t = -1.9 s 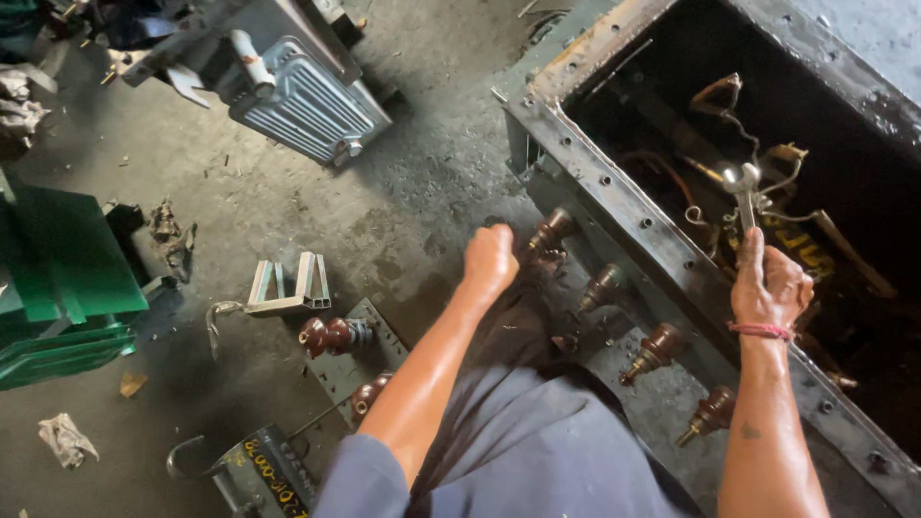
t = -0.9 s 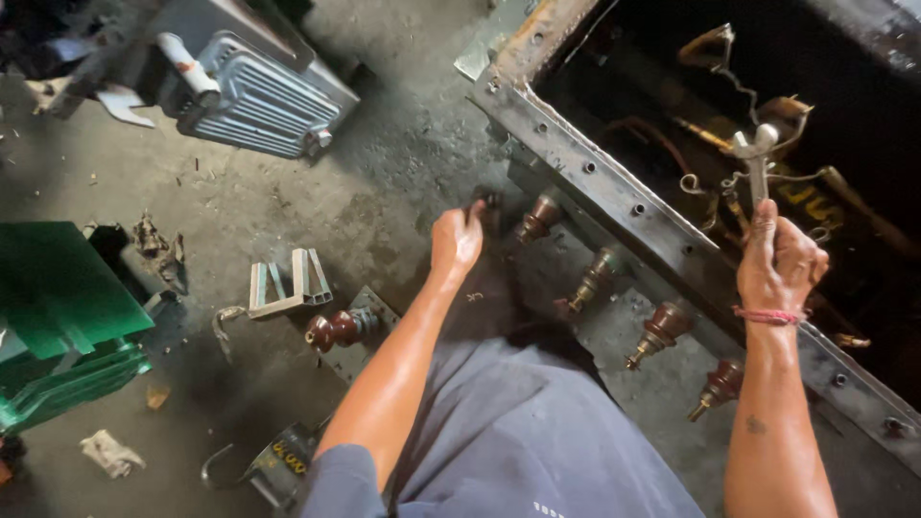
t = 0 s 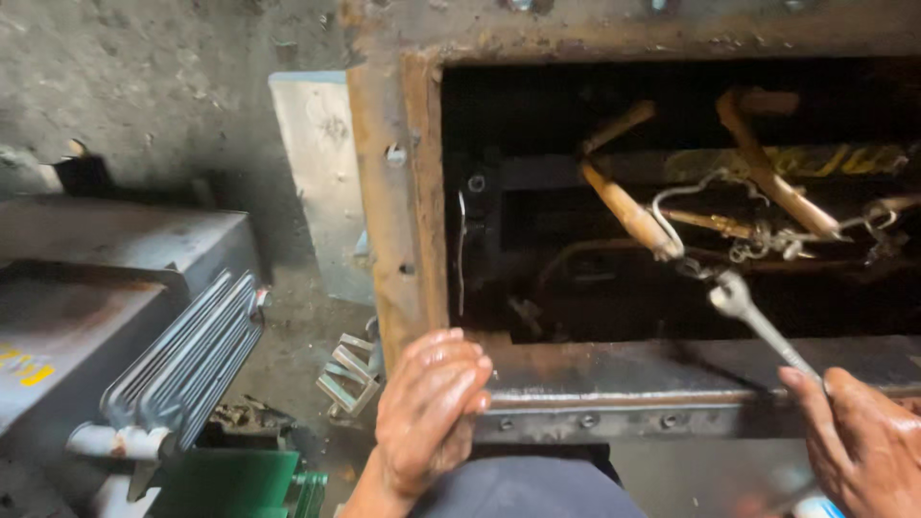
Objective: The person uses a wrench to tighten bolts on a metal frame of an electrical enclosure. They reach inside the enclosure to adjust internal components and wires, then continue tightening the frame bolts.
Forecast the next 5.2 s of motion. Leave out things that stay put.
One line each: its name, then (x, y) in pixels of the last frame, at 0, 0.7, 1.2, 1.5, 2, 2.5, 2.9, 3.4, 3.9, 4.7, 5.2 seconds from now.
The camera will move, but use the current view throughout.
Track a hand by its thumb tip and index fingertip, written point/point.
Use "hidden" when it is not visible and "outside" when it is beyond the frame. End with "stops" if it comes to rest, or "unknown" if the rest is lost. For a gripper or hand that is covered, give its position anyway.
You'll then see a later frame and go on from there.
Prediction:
silver open-end wrench: (784, 350) (655, 380) (680, 370) (667, 346) (654, 356) (608, 351) (607, 359) (607, 358) (607, 353) (627, 331) (652, 310)
left hand: (492, 386)/(479, 366) (531, 436)/(502, 402) (528, 413)/(500, 384) (527, 412)/(501, 379) (609, 336)/(624, 316) (550, 360)/(553, 345) (556, 370)/(553, 371) (553, 367)/(553, 364) (556, 361)/(552, 364) (557, 345)/(562, 338) (564, 336)/(562, 338)
right hand: (798, 399)/(791, 367) (673, 380)/(725, 404) (731, 388)/(717, 364) (695, 349)/(701, 338) (709, 397)/(676, 353) (629, 362)/(653, 368) (619, 370)/(654, 386) (627, 373)/(641, 377) (634, 368)/(650, 373) (660, 326)/(655, 319) (672, 303)/(685, 302)

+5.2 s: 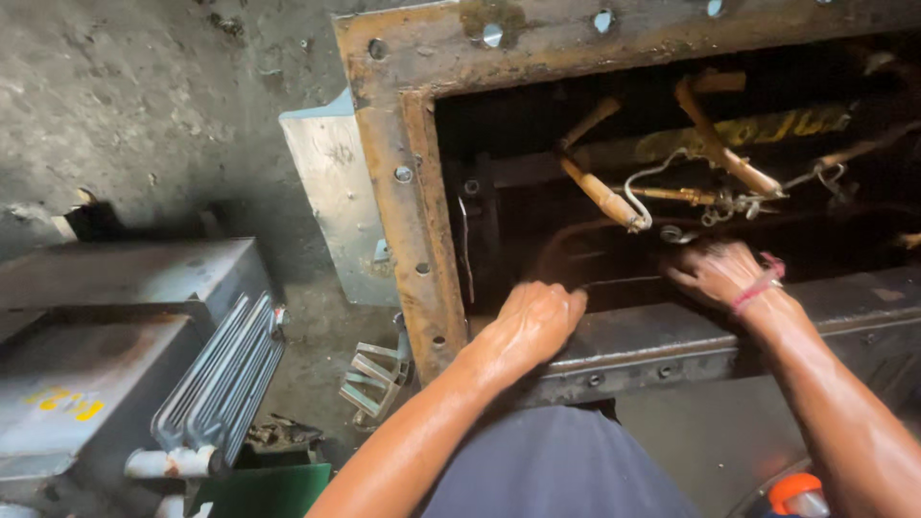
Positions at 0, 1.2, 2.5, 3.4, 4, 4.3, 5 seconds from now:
silver open-end wrench: (645, 279) (729, 251) (696, 253) (701, 239) stops
left hand: (566, 312)/(565, 314) (539, 267)/(533, 267) (494, 250)/(497, 245) (517, 253)/(518, 238) (514, 257)/(524, 244) stops
right hand: (663, 271)/(676, 268) (752, 254)/(744, 270) (739, 252)/(719, 283) (741, 246)/(724, 271) stops

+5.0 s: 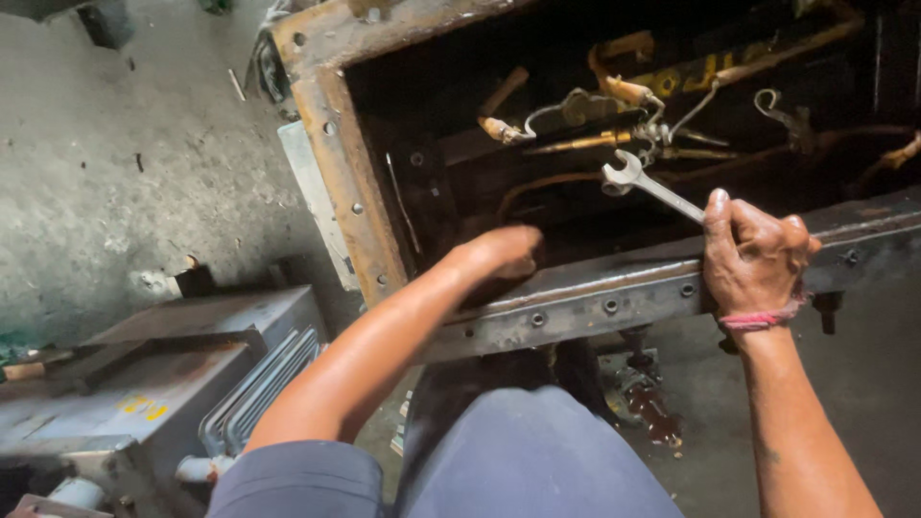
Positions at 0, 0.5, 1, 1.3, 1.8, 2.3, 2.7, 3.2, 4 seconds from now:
silver open-end wrench: (681, 204) (679, 206) (685, 205) (691, 189) (673, 148) (665, 132) (658, 131) (656, 137) (653, 139)
left hand: (518, 264)/(525, 257) (522, 261)/(530, 257) (536, 247)/(540, 236) (516, 318)/(517, 299) (545, 384)/(545, 348) (530, 371)/(529, 348) (532, 359)/(527, 341) (534, 345)/(536, 340) (548, 348)/(547, 336)
right hand: (719, 202)/(716, 235) (718, 210)/(713, 241) (721, 204)/(719, 236) (728, 180)/(735, 224) (713, 149)/(716, 180) (706, 132)/(701, 156) (701, 132)/(699, 155) (697, 135)/(694, 161) (696, 137)/(693, 162)

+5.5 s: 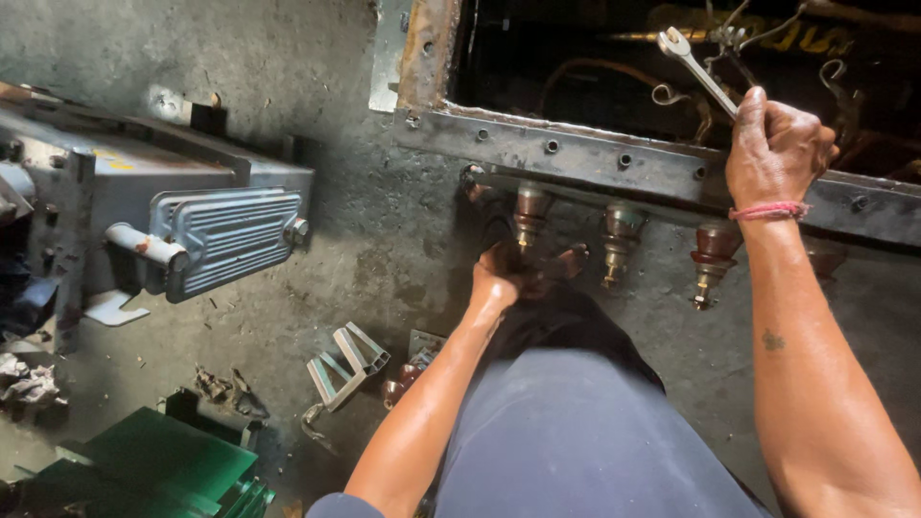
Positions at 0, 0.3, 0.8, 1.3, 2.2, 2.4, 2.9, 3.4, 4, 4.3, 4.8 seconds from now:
silver open-end wrench: (717, 92) (716, 94) (713, 93) (711, 93) (712, 93) (712, 95) (713, 94) (711, 95) (761, 186) (690, 145) (685, 91)
left hand: (536, 273)/(526, 257) (518, 280)/(517, 262) (517, 277)/(516, 255) (522, 280)/(517, 259) (535, 273)/(523, 258) (526, 272)/(514, 249) (526, 281)/(500, 236) (458, 228)/(446, 209) (587, 95)/(594, 107) (657, 100)/(664, 87) (601, 77)/(631, 50)
right hand: (756, 97)/(741, 140) (753, 97)/(739, 138) (751, 95)/(735, 137) (750, 97)/(736, 137) (751, 95)/(736, 138) (750, 96)/(734, 135) (749, 97)/(736, 138) (751, 104)/(737, 147) (787, 191)/(764, 232) (724, 160)/(728, 211) (830, 95)/(790, 110)

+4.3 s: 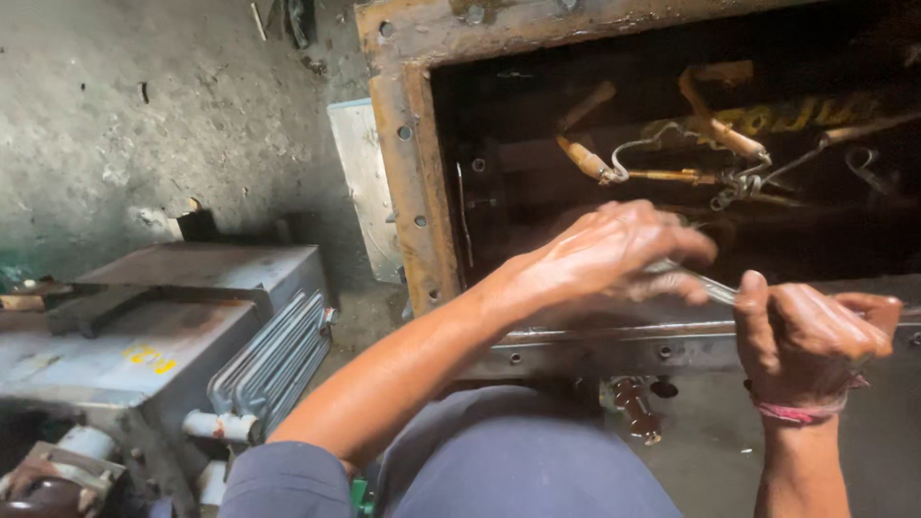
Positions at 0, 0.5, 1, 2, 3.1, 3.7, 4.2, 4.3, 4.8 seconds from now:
silver open-end wrench: (722, 294) (712, 282) (678, 283) (650, 312) (581, 321) (816, 347) (793, 367) (787, 358) (794, 395)
brown lead wire with looped end: (581, 213) (581, 213) (581, 213) (581, 213) hidden (597, 207) (596, 207) (592, 206) (599, 197)
left hand: (684, 291)/(684, 255) (618, 274)/(644, 248) (549, 326)/(549, 329) (539, 308)/(541, 307) (533, 282)/(533, 284) (592, 284)/(583, 287) (560, 231)/(569, 230) (569, 212)/(567, 208) (535, 214)/(533, 212)
right hand: (758, 286)/(771, 325) (873, 273)/(831, 290) (762, 236)/(739, 289) (728, 295)/(706, 337) (615, 327)/(604, 347) outside/(877, 435) outside/(854, 458) outside/(848, 456) outside/(825, 484)

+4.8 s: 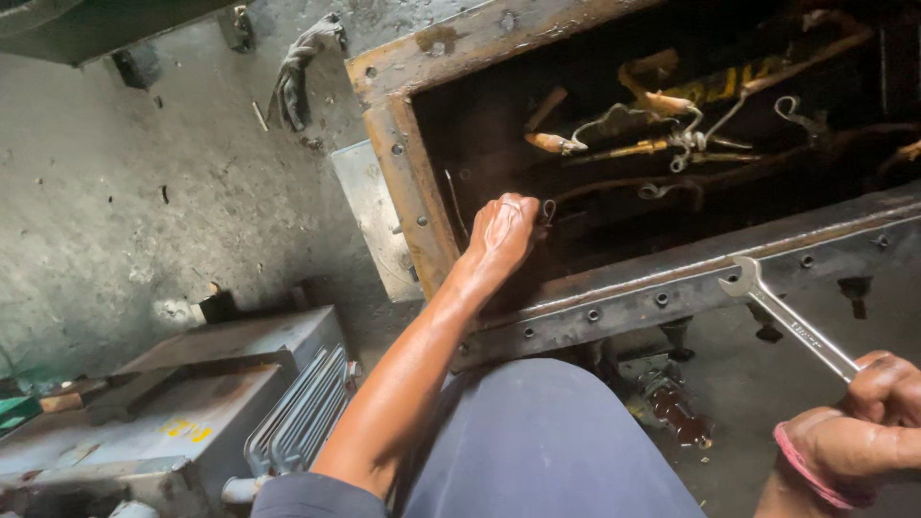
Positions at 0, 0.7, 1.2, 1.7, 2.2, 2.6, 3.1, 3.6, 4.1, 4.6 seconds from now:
silver open-end wrench: (806, 334) (851, 398) (918, 467) outside outside outside outside (912, 287) (825, 208) (820, 210)
left hand: (526, 220)/(523, 219) (535, 221)/(523, 226) (679, 410)/(701, 402) (771, 420)/(800, 400) (744, 259)/(754, 253) (720, 246)/(722, 228) (766, 206)/(768, 195) (848, 220)/(869, 182) (778, 273)/(785, 261) (776, 275)/(781, 274)
right hand: outside/(863, 415) outside outside outside outside outside outside outside (737, 241)/(758, 255) (743, 258)/(738, 255)

